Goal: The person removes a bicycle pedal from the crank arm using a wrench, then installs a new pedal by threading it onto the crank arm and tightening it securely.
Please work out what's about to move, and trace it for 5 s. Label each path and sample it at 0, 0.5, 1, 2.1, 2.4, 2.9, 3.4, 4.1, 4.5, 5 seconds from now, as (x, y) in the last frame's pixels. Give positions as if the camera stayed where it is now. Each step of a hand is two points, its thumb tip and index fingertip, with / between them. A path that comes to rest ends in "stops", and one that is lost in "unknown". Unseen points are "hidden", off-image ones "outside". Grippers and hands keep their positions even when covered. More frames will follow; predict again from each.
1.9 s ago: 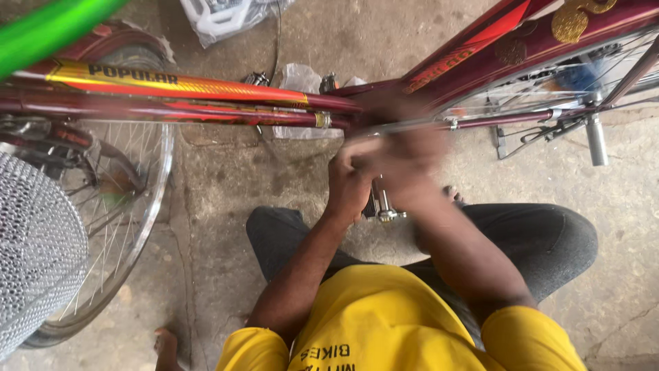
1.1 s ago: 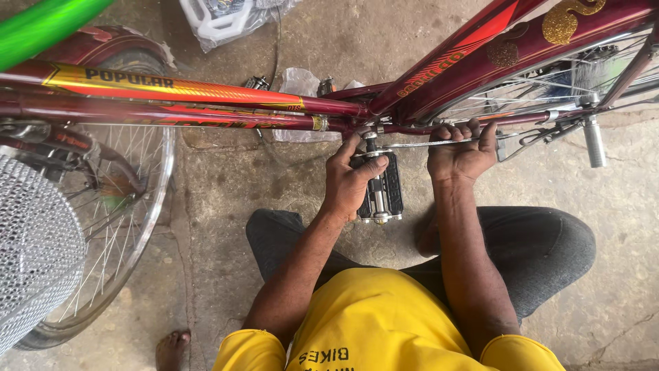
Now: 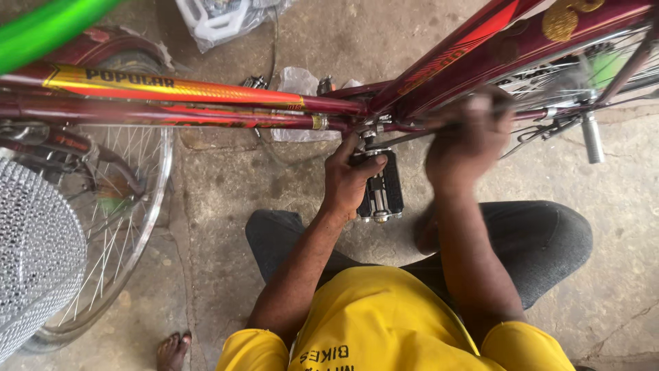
black and chrome bicycle pedal: (379, 187) (386, 176) (381, 186) (374, 187) (359, 189) (366, 187) (435, 172) (432, 171) (430, 170) (426, 171)
flat double-ended steel wrench: (453, 126) (280, 136) (464, 138) (452, 133) (439, 132) (446, 127) (546, 125) (413, 147) (385, 159) (366, 157)
chrome bicycle crank arm: (368, 133) (368, 133) (368, 133) (368, 133) (368, 133) (345, 136) (394, 136) (378, 140) (391, 138) (387, 138)
left hand: (384, 159)/(375, 133) (388, 158)/(378, 134) (387, 158)/(376, 125) (378, 158)/(372, 132) (364, 162)/(354, 131) (366, 162)/(353, 142) (447, 162)/(440, 153) (436, 152)/(438, 140) (437, 154)/(436, 143) (440, 155)/(435, 152)
right hand: (461, 110)/(465, 103) (268, 148)/(264, 128) (503, 109)/(494, 123) (473, 116)/(475, 117) (457, 107)/(454, 119) (494, 104)/(479, 98) (535, 116)/(540, 111) (394, 142)/(399, 131) (363, 147)/(367, 140) (333, 158)/(334, 150)

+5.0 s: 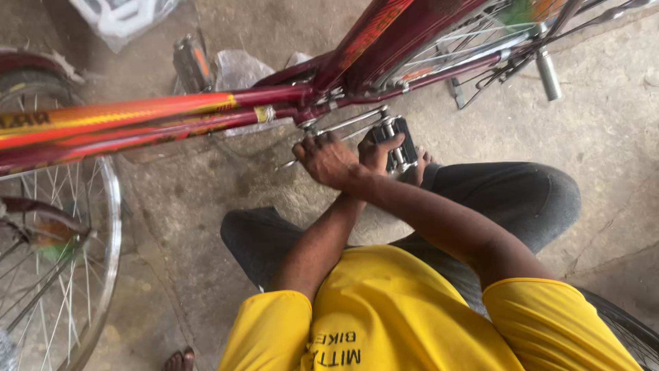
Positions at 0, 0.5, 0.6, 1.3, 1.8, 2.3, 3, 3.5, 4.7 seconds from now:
black and chrome bicycle pedal: (394, 145) (369, 153) (359, 166) (348, 176) (368, 175) (369, 169) (356, 160) (347, 155) (344, 167)
flat double-ended steel wrench: (329, 144) (336, 156) (323, 169) (435, 122) (413, 137) (439, 126) (410, 126) (409, 119) (402, 117)
chrome bicycle crank arm: (348, 121) (346, 120) (346, 120) (346, 120) (346, 120) (346, 120) (327, 114) stops
left hand: (405, 126)/(400, 124) (390, 136)/(377, 129) (377, 145)/(361, 142) (356, 166)/(346, 160) (375, 174)/(366, 160) (375, 153)/(348, 119) (359, 135)/(332, 97) (348, 130)/(329, 97) (348, 147)/(320, 108)
right hand: (295, 153)/(295, 143) (301, 167)/(306, 165) (287, 175)/(290, 169) (428, 115)/(427, 102) (405, 122)/(403, 119) (447, 105)/(444, 97) (415, 118)/(402, 116) (402, 117)/(399, 111) (393, 125)/(387, 120)

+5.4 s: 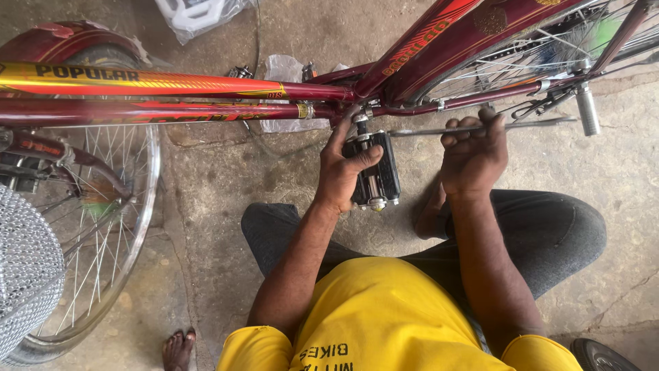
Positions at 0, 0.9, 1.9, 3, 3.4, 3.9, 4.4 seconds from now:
black and chrome bicycle pedal: (372, 170) (375, 171) (383, 170) (389, 163) (381, 169) (378, 171) (375, 172)
flat double-ended steel wrench: (474, 128) (443, 113) (487, 92) (295, 138) (460, 82) (415, 125) (456, 79)
left hand: (379, 152)/(358, 109) (378, 142)/(367, 115) (386, 143)/(374, 113) (385, 136)/(369, 125) (383, 141)/(373, 115) stops
right hand: (502, 118)/(480, 110) (494, 91)/(468, 86) (465, 90)/(453, 74) (291, 139)/(288, 130) (443, 84)/(439, 69) (465, 109)/(442, 106) (429, 80)/(430, 78)

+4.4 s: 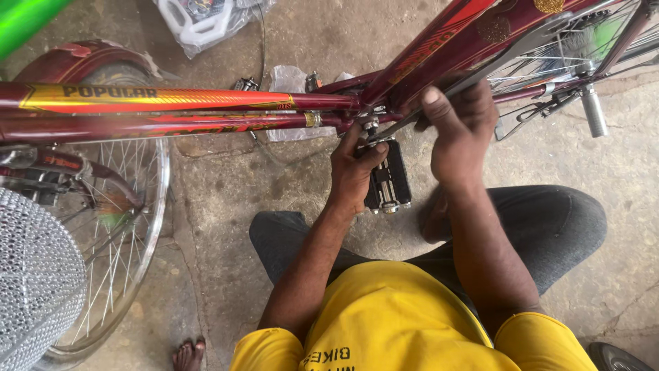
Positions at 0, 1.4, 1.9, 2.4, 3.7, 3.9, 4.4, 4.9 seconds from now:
black and chrome bicycle pedal: (384, 176) (393, 174) (401, 170) (407, 173) (399, 193) (408, 164) (407, 173) (405, 172)
flat double-ended steel wrench: (463, 83) (476, 109) (461, 102) (518, 95) (384, 114) (326, 139) (512, 102) (493, 99)
left hand: (388, 146)/(377, 118) (392, 145)/(377, 116) (403, 148)/(394, 126) (406, 145)/(394, 117) (409, 142)/(396, 116) (407, 137)/(396, 112) (407, 144)/(395, 117) (408, 147)/(397, 121)
right hand: (437, 85)/(438, 83) (532, 95)/(494, 97) (450, 95)/(426, 98) (525, 100)/(489, 105) (361, 124)/(368, 112) (302, 143)/(294, 125) (583, 95)/(531, 93) (535, 93)/(503, 93)

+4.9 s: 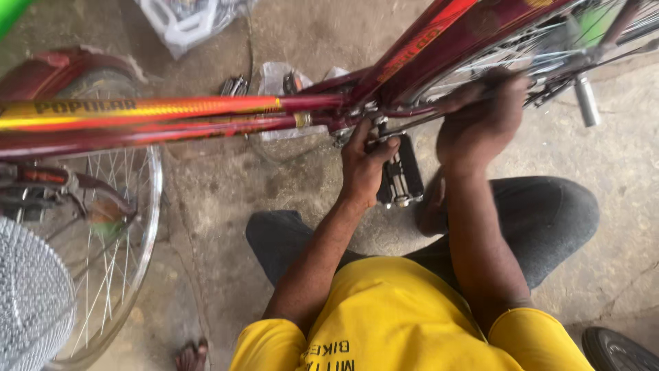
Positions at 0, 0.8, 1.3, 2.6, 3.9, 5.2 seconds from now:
black and chrome bicycle pedal: (395, 170) (394, 173) (395, 169) (399, 168) (410, 160) (407, 158)
flat double-ended steel wrench: (479, 95) (428, 108) (457, 109) (499, 107) (304, 135) (302, 132)
left hand: (397, 144)/(385, 119) (395, 140)/(382, 114) (394, 139)/(381, 115) (400, 139)/(379, 109) (407, 138)/(392, 115) (406, 133)/(391, 111)
right hand: (520, 88)/(489, 89) (415, 97)/(404, 93) (513, 95)/(478, 94) (559, 92)/(524, 90) (288, 151)/(284, 137) (289, 148)/(289, 132)

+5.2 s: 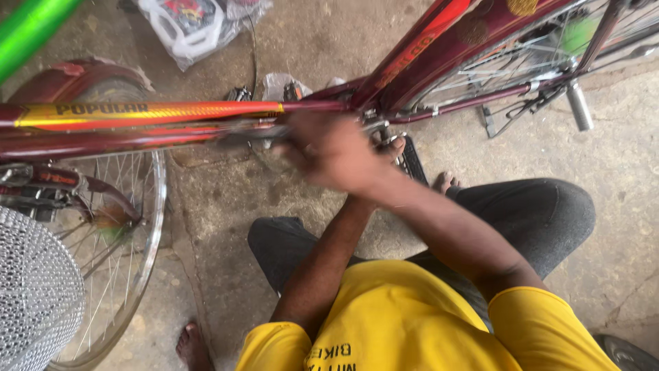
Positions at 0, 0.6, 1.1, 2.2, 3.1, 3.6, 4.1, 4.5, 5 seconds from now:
black and chrome bicycle pedal: (407, 162) (396, 172) (395, 172) (390, 167) (383, 176) (402, 163) (397, 174) (389, 171) (382, 173)
flat double-ended steel wrench: (304, 136) (434, 122) (421, 131) (289, 163) (440, 120) (311, 140) (516, 104) (420, 176) (415, 186)
left hand: (405, 137)/(390, 117) (397, 141)/(385, 119) (397, 141)/(387, 121) (364, 153)/(362, 132) (381, 145)/(370, 122) (394, 141)/(382, 120) (400, 145)/(383, 118) (396, 144)/(375, 115) (355, 136)/(379, 127)
right hand: (291, 151)/(292, 135) (486, 101)/(454, 100) (466, 112)/(441, 105) (270, 186)/(293, 168) (496, 101)/(460, 103) (302, 157)/(309, 147) (491, 94)/(473, 91) (397, 187)/(400, 169) (389, 188)/(388, 174)

